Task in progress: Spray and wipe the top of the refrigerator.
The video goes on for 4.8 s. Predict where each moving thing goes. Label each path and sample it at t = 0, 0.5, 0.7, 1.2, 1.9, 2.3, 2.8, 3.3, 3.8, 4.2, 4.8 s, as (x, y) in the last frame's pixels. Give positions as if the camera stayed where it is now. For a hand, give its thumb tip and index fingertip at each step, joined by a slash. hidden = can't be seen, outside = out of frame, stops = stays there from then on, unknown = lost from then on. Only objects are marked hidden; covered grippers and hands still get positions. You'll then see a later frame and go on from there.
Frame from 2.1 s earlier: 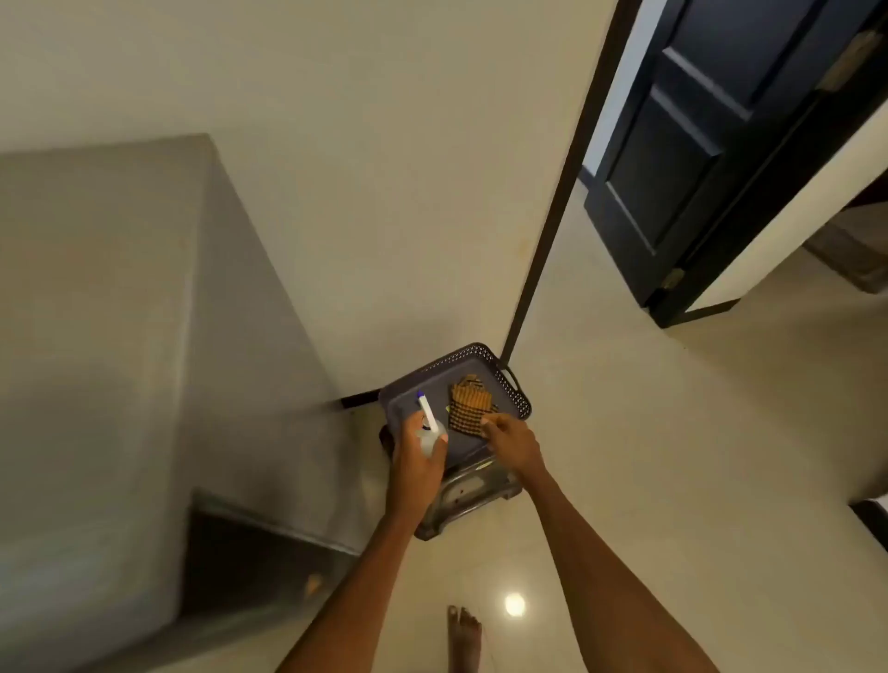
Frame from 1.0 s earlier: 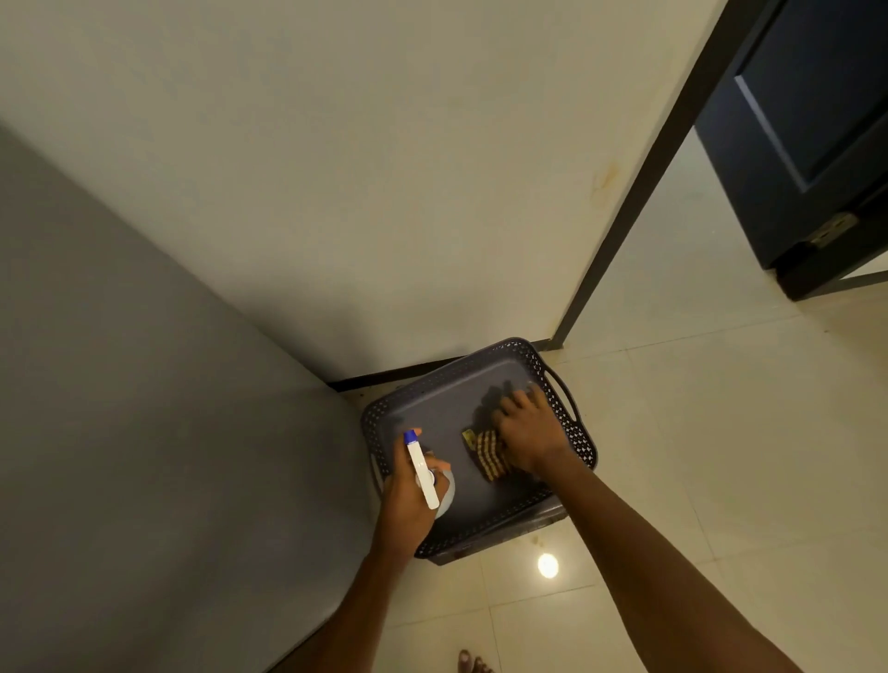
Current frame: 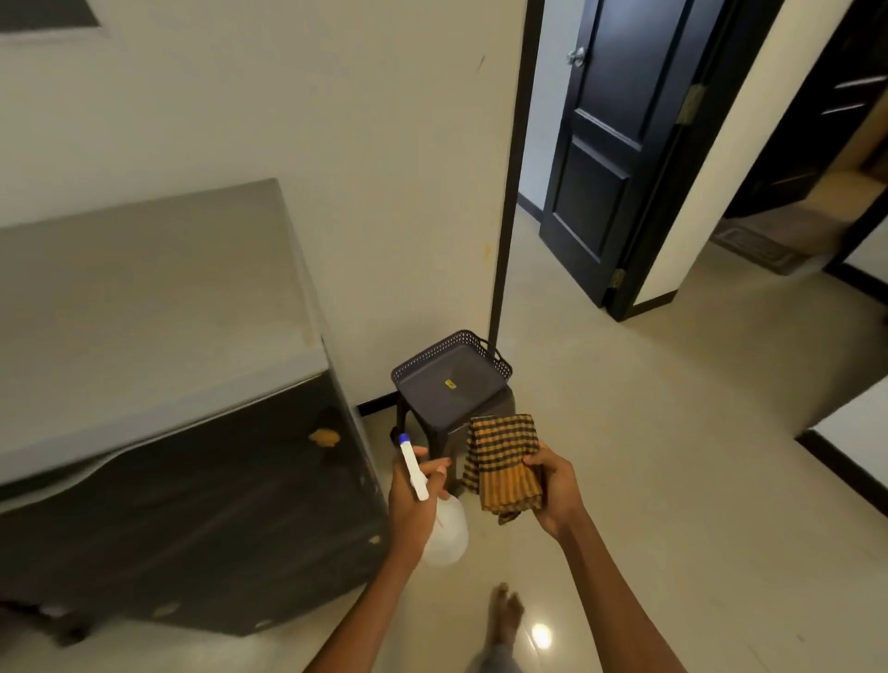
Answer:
white spray bottle with blue nozzle: (440, 516) outside outside outside (278, 649) outside (164, 665) (200, 661) outside outside outside
orange and black checked cloth: (502, 465) (410, 597) (403, 580) (378, 509) (360, 484) (314, 477) (180, 380) (235, 359) (71, 413) outside outside
left hand: (442, 476)/(434, 458) (352, 622)/(334, 599) (301, 655)/(291, 643) (286, 601)/(283, 599) (287, 552)/(286, 556) (222, 562)/(225, 575) (162, 552)/(163, 551) (188, 544)/(192, 555) (65, 591)/(76, 606) outside outside
right hand: (524, 462)/(508, 447) (424, 572)/(415, 547) (413, 578)/(404, 561) (380, 504)/(387, 484) (363, 488)/(375, 466) (318, 489)/(328, 466) (207, 400)/(158, 372) (204, 399)/(187, 357) (19, 466)/outside outside outside

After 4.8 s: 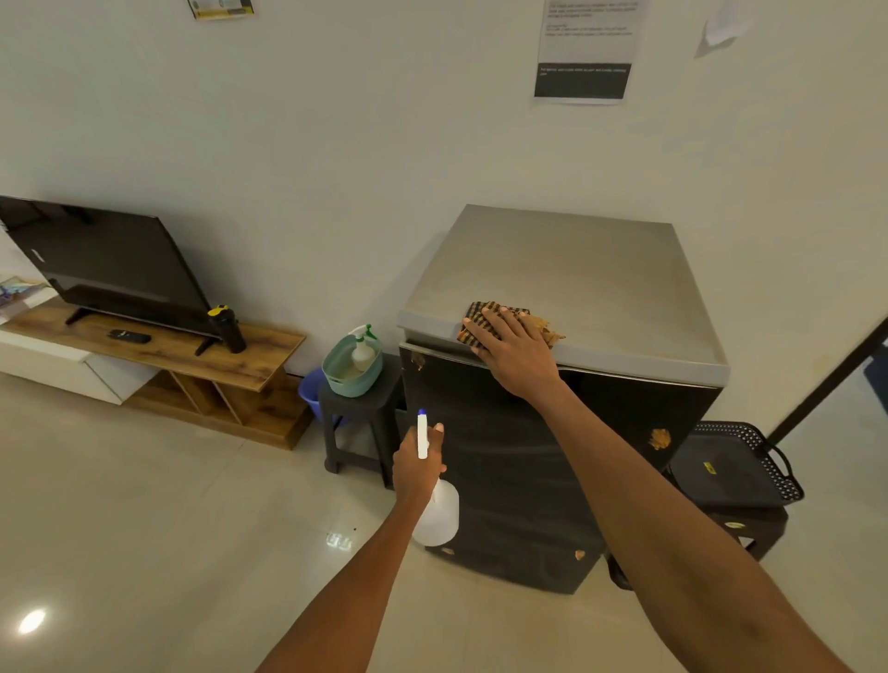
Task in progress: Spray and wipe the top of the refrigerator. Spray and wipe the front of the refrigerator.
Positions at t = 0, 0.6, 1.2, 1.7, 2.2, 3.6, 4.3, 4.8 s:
white spray bottle with blue nozzle: (440, 505) (456, 525) (527, 538) (580, 563) (593, 563) (588, 518) (554, 556) (546, 538)
orange and black checked cloth: (502, 326) (512, 330) (648, 346) (652, 349) (658, 352) (648, 406) (638, 463) (666, 419)
left hand: (439, 426)/(434, 439) (473, 453)/(466, 459) (568, 472)/(557, 477) (628, 493)/(606, 503) (639, 497)/(613, 504) (606, 462)/(593, 465) (580, 503)/(582, 510) (563, 489)/(566, 496)
right hand: (479, 348)/(474, 316) (513, 350)/(501, 316) (670, 372)/(651, 335) (669, 371)/(646, 333) (683, 378)/(653, 336) (637, 420)/(654, 396) (617, 467)/(649, 454) (641, 413)/(688, 400)

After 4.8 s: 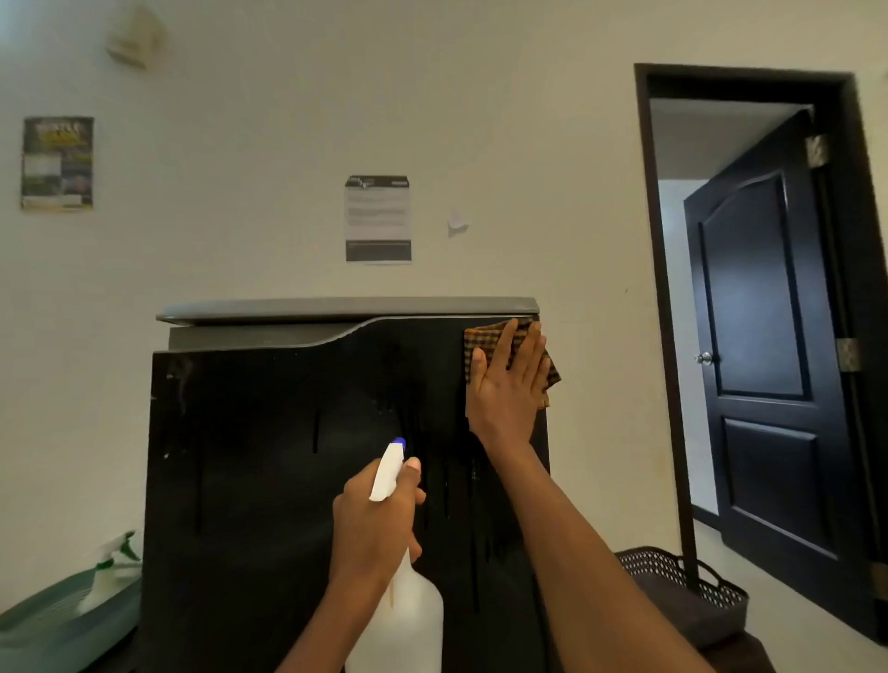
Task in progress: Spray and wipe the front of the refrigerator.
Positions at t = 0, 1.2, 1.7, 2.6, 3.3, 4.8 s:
white spray bottle with blue nozzle: (400, 604) (345, 635) (290, 629) outside outside outside
orange and black checked cloth: (506, 361) (473, 494) (455, 413) (402, 444) (223, 379) (231, 502)
left hand: (405, 462)/(415, 483) (355, 497)/(366, 493) (302, 481)/(311, 481) (231, 518)/(243, 524) (85, 549)/(97, 567) (75, 670)/(91, 672)
right hand: (478, 357)/(515, 328) (472, 515)/(497, 471) (430, 411)/(470, 387) (377, 456)/(404, 411) (183, 395)/(206, 344) (190, 529)/(210, 474)

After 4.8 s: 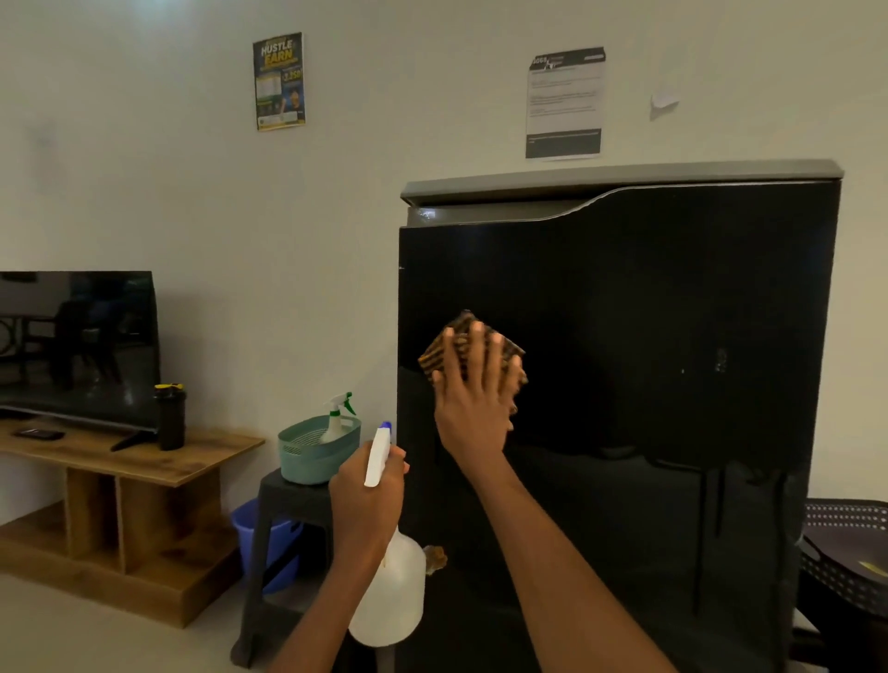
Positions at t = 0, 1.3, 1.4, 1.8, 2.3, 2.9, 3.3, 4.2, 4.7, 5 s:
white spray bottle with blue nozzle: (391, 573) (609, 670) outside outside outside outside outside outside outside outside
orange and black checked cloth: (470, 361) (768, 482) (773, 502) (691, 507) (468, 470) (472, 514) (634, 547) (793, 639) (782, 629) (730, 602)
left hand: (388, 454)/(402, 457) (601, 531)/(618, 536) (601, 536)/(617, 542) (559, 554)/(572, 557) (422, 560)/(433, 560) (439, 581)/(446, 580) (541, 611)/(550, 611) outside outside outside
right hand: (439, 377)/(454, 334) (745, 496)/(775, 458) (745, 515)/(787, 488) (646, 514)/(681, 479) (440, 496)/(448, 448) (462, 552)/(443, 510) (615, 576)/(611, 528) (813, 634)/(822, 606) (784, 638)/(795, 602) (710, 617)/(735, 579)

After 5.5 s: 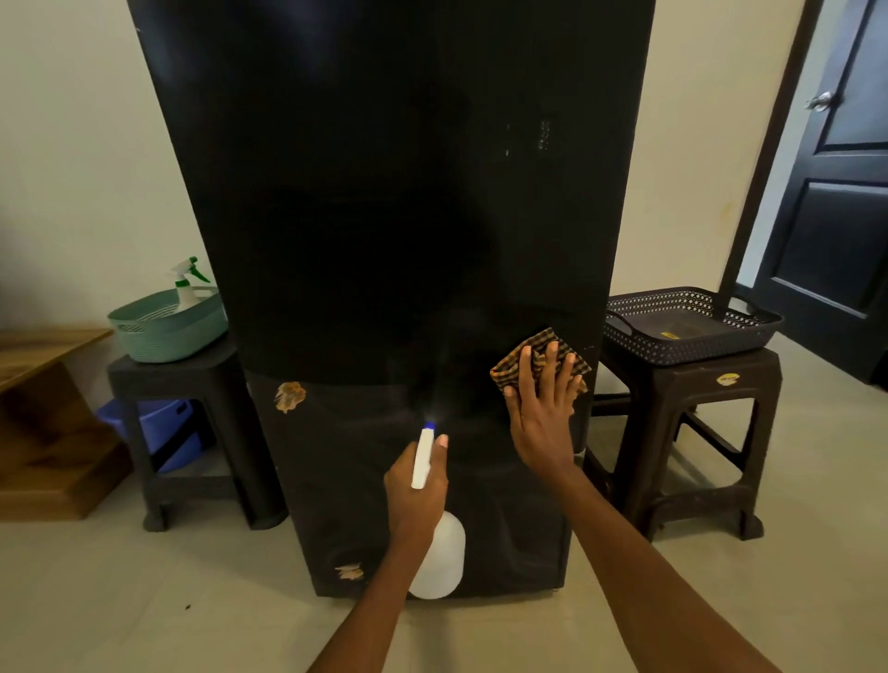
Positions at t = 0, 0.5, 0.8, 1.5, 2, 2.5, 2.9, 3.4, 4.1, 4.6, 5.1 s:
white spray bottle with blue nozzle: (441, 544) (417, 547) (381, 541) (308, 557) (287, 576) (301, 607) (357, 596) (396, 606) (360, 609) (333, 611) (392, 623)
orange and black checked cloth: (538, 368) (492, 354) (438, 343) (367, 348) (311, 362) (327, 426) (481, 427) (387, 413) (526, 424) (324, 462) (434, 465)
left hand: (438, 445)/(442, 457) (406, 444)/(409, 456) (361, 446)/(366, 459) (286, 445)/(295, 467) (267, 466)/(267, 481) (289, 503)/(283, 512) (343, 499)/(344, 510) (392, 506)/(384, 517) unknown
right hand: (513, 388)/(532, 349) (461, 382)/(466, 339) (411, 371)/(406, 327) (341, 381)/(325, 334) (287, 391)/(266, 346) (325, 455)/(300, 420) (446, 431)/(479, 405) (372, 446)/(352, 412) (485, 429)/(522, 406) (320, 499)/(298, 461) (448, 490)/(417, 466)

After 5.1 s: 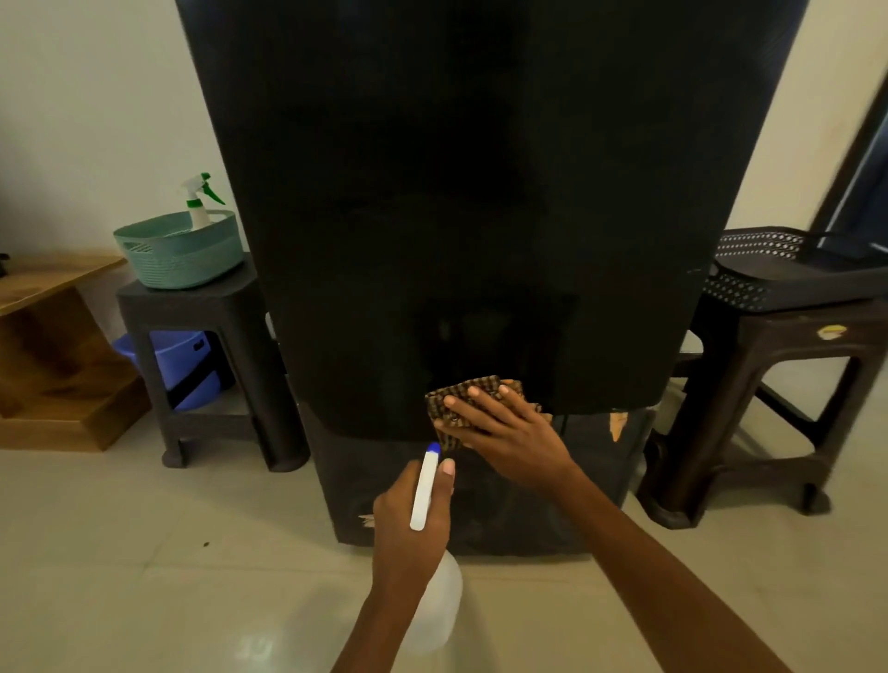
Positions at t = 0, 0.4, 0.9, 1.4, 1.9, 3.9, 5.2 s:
white spray bottle with blue nozzle: (437, 586) (530, 580) (559, 581) (522, 565) (399, 564) (432, 573) (402, 598)
orange and black checked cloth: (479, 409) (642, 398) (559, 435) (575, 412) (475, 405) (508, 471) (454, 489)
left hand: (453, 471)/(447, 477) (544, 479)/(543, 486) (572, 483)/(571, 487) (525, 467)/(526, 477) (398, 456)/(395, 467) (438, 474)/(429, 471) (407, 486)/(406, 487)
right hand: (493, 439)/(460, 410) (621, 419)/(648, 385) (538, 476)/(544, 429) (536, 429)/(563, 395) (440, 421)/(471, 384) (507, 453)/(547, 456) (460, 522)/(430, 493)

